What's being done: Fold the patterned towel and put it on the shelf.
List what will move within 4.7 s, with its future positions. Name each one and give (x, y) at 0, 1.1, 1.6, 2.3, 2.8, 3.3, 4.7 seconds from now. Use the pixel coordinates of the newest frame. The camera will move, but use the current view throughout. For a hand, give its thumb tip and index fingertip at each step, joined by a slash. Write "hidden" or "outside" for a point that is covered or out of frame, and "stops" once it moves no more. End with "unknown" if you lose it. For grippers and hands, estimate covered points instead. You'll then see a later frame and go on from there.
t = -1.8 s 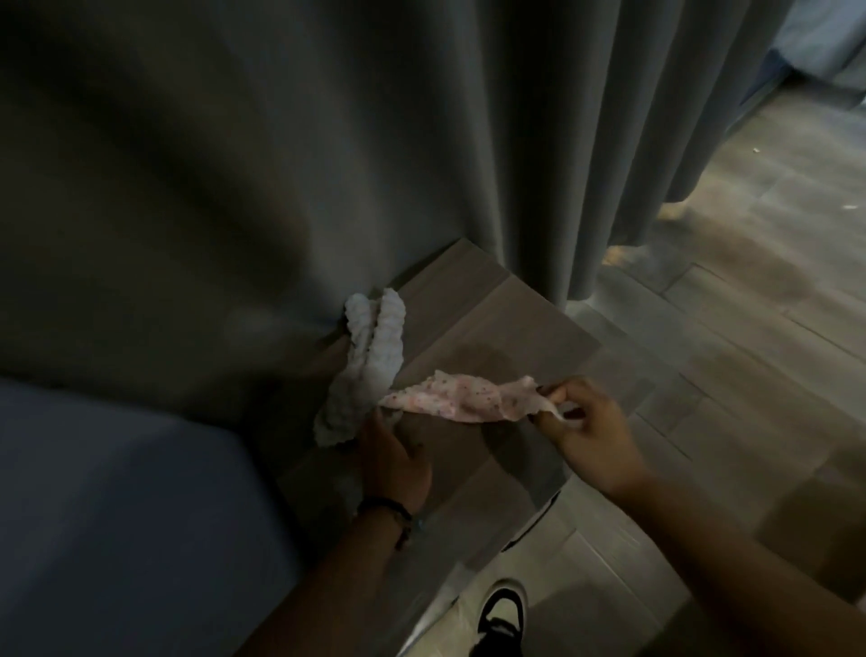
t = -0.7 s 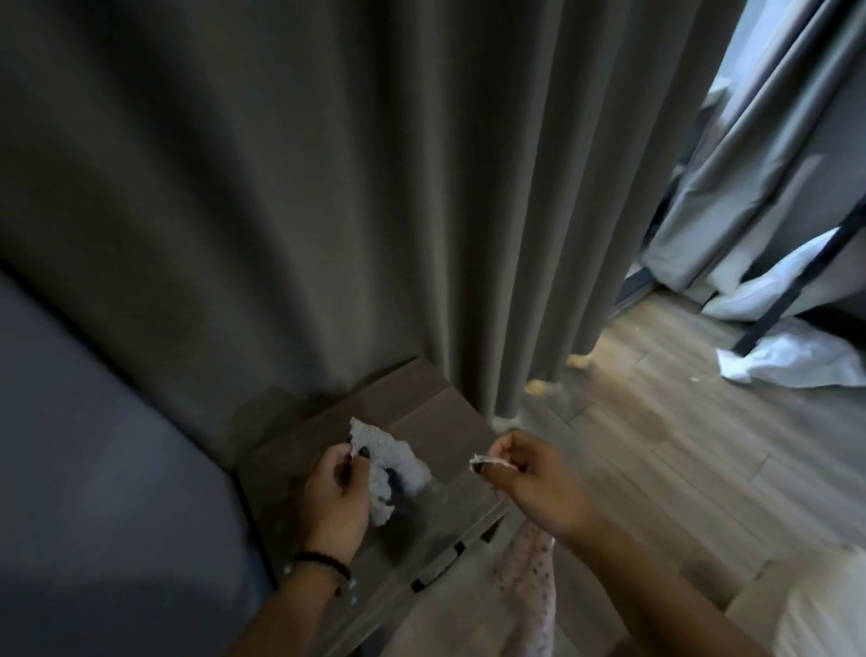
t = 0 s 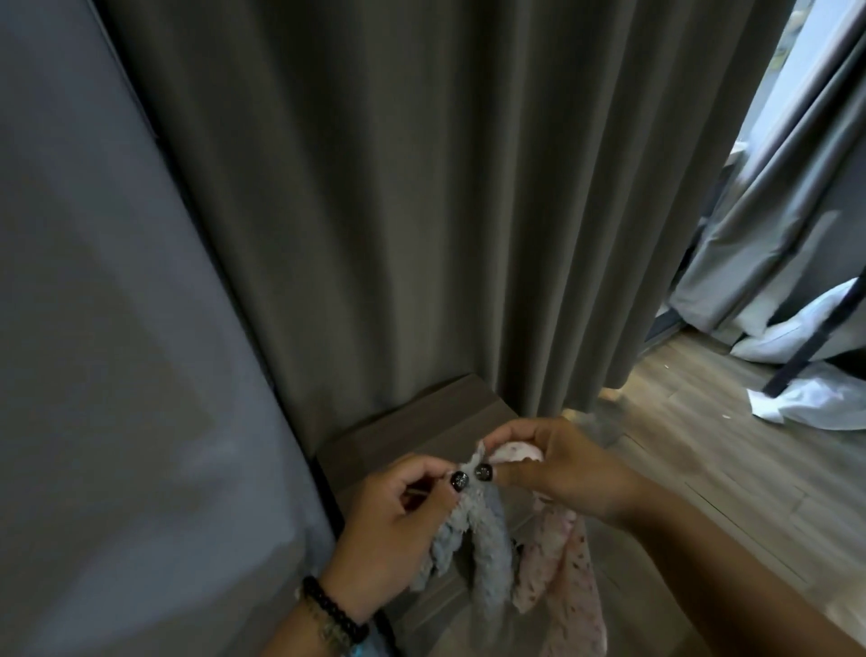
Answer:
pink speckled patterned towel: (562, 562) hidden hidden outside hidden hidden outside
gray fluffy towel: (476, 542) outside hidden outside hidden hidden outside
left hand: (459, 477)/(472, 481) outside unknown
right hand: (482, 470)/(475, 458) outside unknown

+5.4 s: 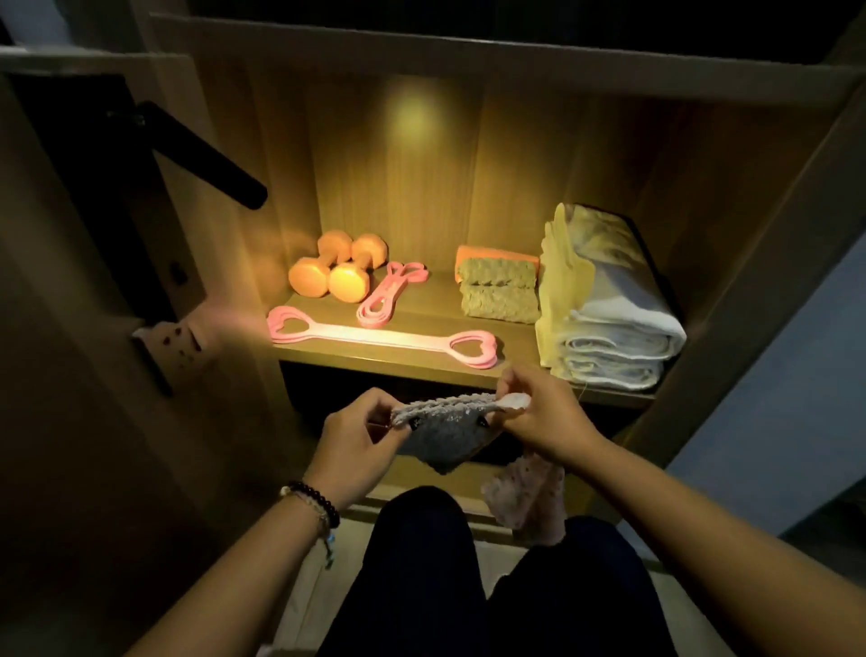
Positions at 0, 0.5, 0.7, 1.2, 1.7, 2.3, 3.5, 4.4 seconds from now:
pink speckled patterned towel: (528, 494) outside (508, 591) (496, 593) (520, 574) (485, 595) (486, 592) (474, 609)
gray fluffy towel: (447, 429) (424, 542) (423, 550) (420, 552) (421, 554) (421, 554) (421, 548) (426, 546)
left hand: (405, 427)/(405, 421) (381, 562)/(380, 561) (378, 576)/(379, 577) (377, 602)/(390, 585) (377, 617)/(404, 593) (374, 588)/(379, 593) (388, 587)/(388, 570) (399, 581)/(412, 546)
right hand: (489, 422)/(497, 405) (472, 581)/(471, 568) (474, 595)/(477, 597) (458, 593)/(465, 593) (478, 629)/(446, 589) (464, 595)/(459, 605) (454, 589)/(453, 577) (453, 612)/(446, 565)

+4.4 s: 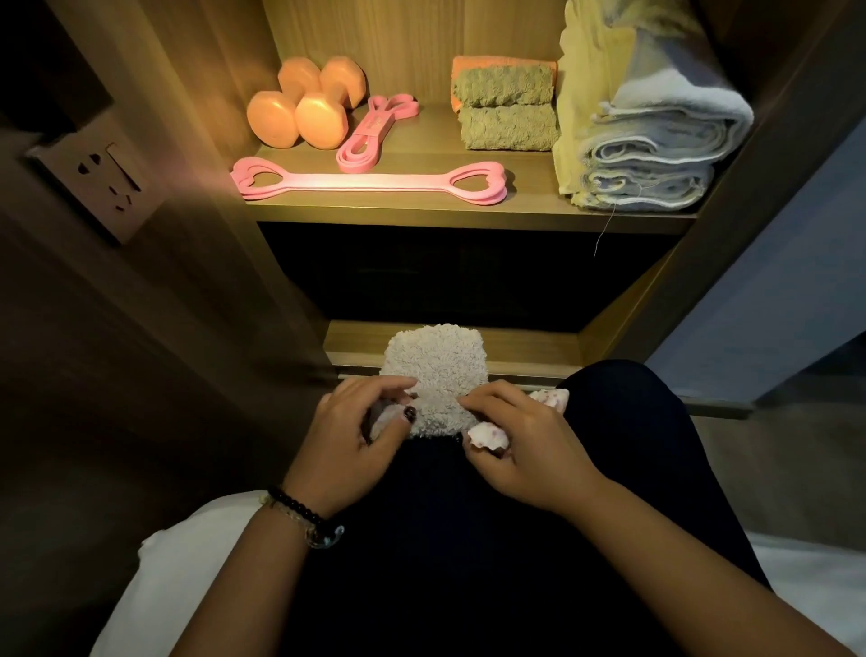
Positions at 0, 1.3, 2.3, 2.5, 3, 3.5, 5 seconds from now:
pink speckled patterned towel: (490, 436) (493, 425) (495, 414) (497, 393) (474, 410) (550, 426) (569, 211)
gray fluffy towel: (434, 382) (432, 389) (428, 398) (422, 382) (394, 352) (442, 323) (495, 78)
left hand: (408, 415)/(418, 383) (426, 427)/(428, 394) (422, 395)/(403, 400) (396, 376)/(350, 372) (382, 366)/(396, 359) (458, 314)/(474, 308) (489, 78)/(483, 84)
right hand: (468, 439)/(458, 400) (455, 432)/(452, 384) (457, 422)/(455, 376) (457, 395)/(460, 372) (437, 406)/(431, 356) (492, 328)/(490, 320) (534, 83)/(528, 67)

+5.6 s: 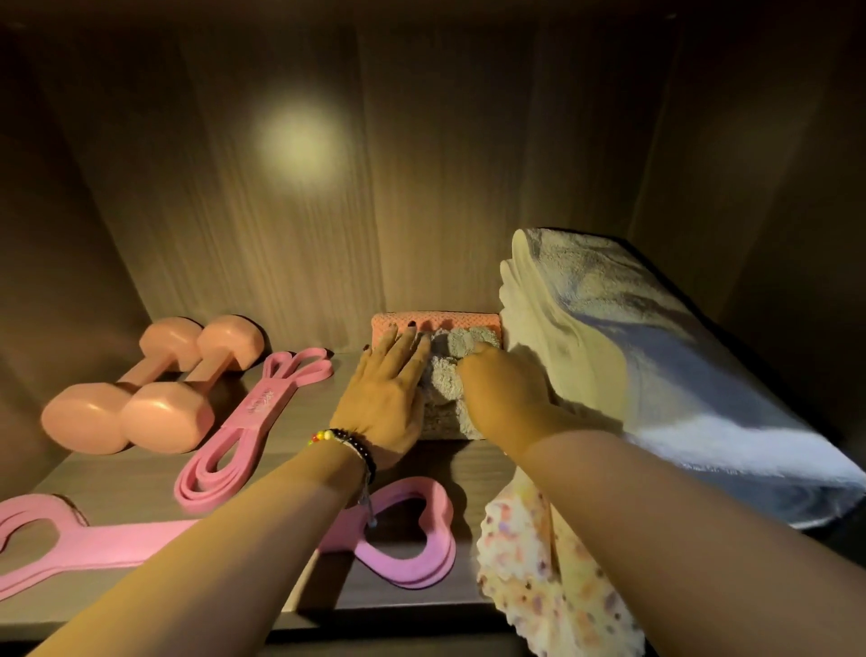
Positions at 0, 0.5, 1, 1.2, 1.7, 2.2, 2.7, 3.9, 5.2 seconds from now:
pink speckled patterned towel: (548, 576) (545, 560) (522, 565) (539, 554) (553, 549) hidden hidden hidden hidden
gray fluffy towel: (441, 379) (444, 400) (442, 384) (443, 379) stops
left hand: (421, 384)/(424, 327) (442, 434)/(436, 334) (444, 422)/(434, 329) (448, 415)/(431, 326) (399, 392)/(367, 296) outside/(574, 568) unknown
right hand: (476, 388)/(464, 382) (481, 382)/(473, 393) (466, 398)/(461, 366) (472, 363)/(466, 317) (506, 316)/(503, 316) unknown

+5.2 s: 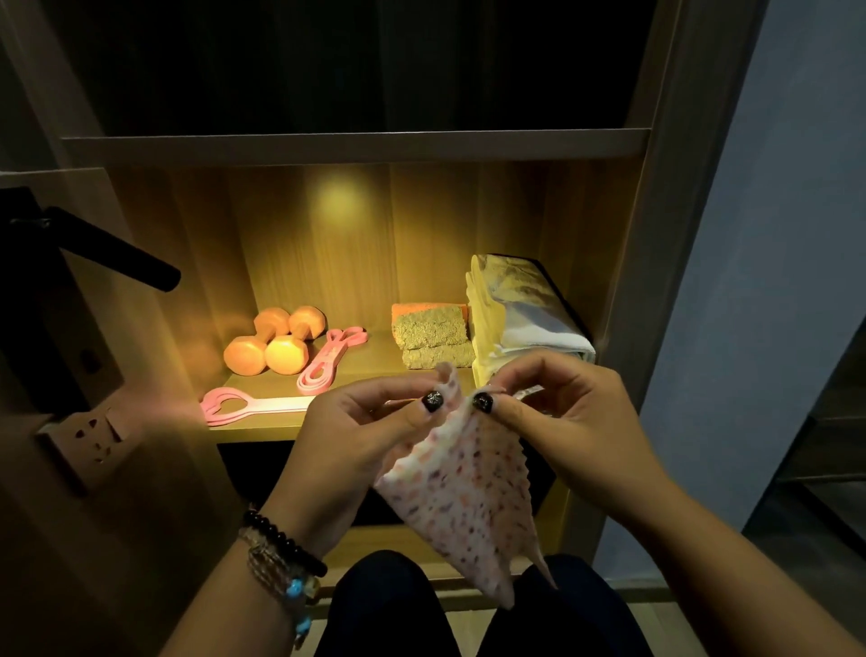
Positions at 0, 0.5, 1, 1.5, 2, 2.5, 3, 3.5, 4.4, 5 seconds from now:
pink speckled patterned towel: (467, 488) (450, 503) (451, 507) (451, 457) (379, 437) (368, 616) (368, 624) (364, 620) (362, 619) (357, 631)
left hand: (433, 413)/(446, 391) (434, 425)/(447, 417) (429, 423)/(435, 421) (413, 462)/(402, 456) (334, 412)/(324, 398) outside outside outside outside outside
right hand: (482, 402)/(485, 398) (465, 424)/(471, 418) (465, 417)/(471, 410) (455, 383)/(454, 365) (424, 394)/(421, 393) (441, 654)/(427, 646) (431, 654)/(420, 650) outside outside/(382, 656) (377, 653)/outside

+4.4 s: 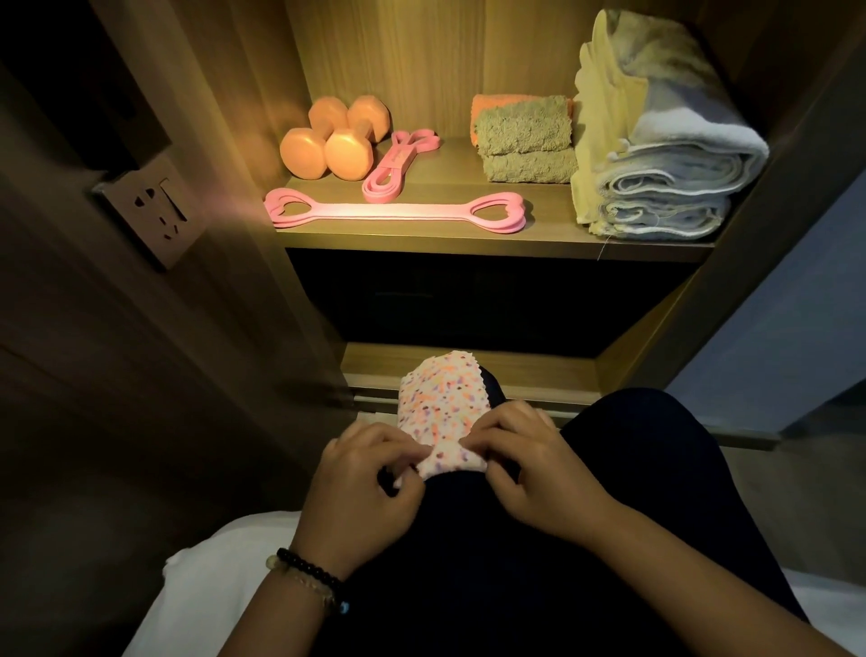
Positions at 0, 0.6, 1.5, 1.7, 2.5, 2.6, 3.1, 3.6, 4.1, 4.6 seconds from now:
pink speckled patterned towel: (444, 413) (439, 422) (438, 437) (437, 434) (435, 447) (433, 445) (425, 430) (419, 401) (479, 304) (514, 186)
left hand: (415, 468)/(431, 453) (418, 457)/(417, 464) (407, 454)/(405, 453) (412, 447)/(396, 452) (407, 445)/(406, 444) (405, 440)/(399, 441) (408, 449)/(384, 415) (419, 422)/(407, 373) (457, 298)/(459, 288) (494, 183)/(485, 185)
right hand: (483, 460)/(462, 445) (459, 442)/(460, 448) (463, 442)/(462, 447) (466, 437)/(469, 435) (453, 433)/(454, 431) (458, 430)/(458, 422) (460, 433)/(445, 414) (464, 430)/(449, 418) (520, 297)/(509, 301) (545, 183)/(536, 174)

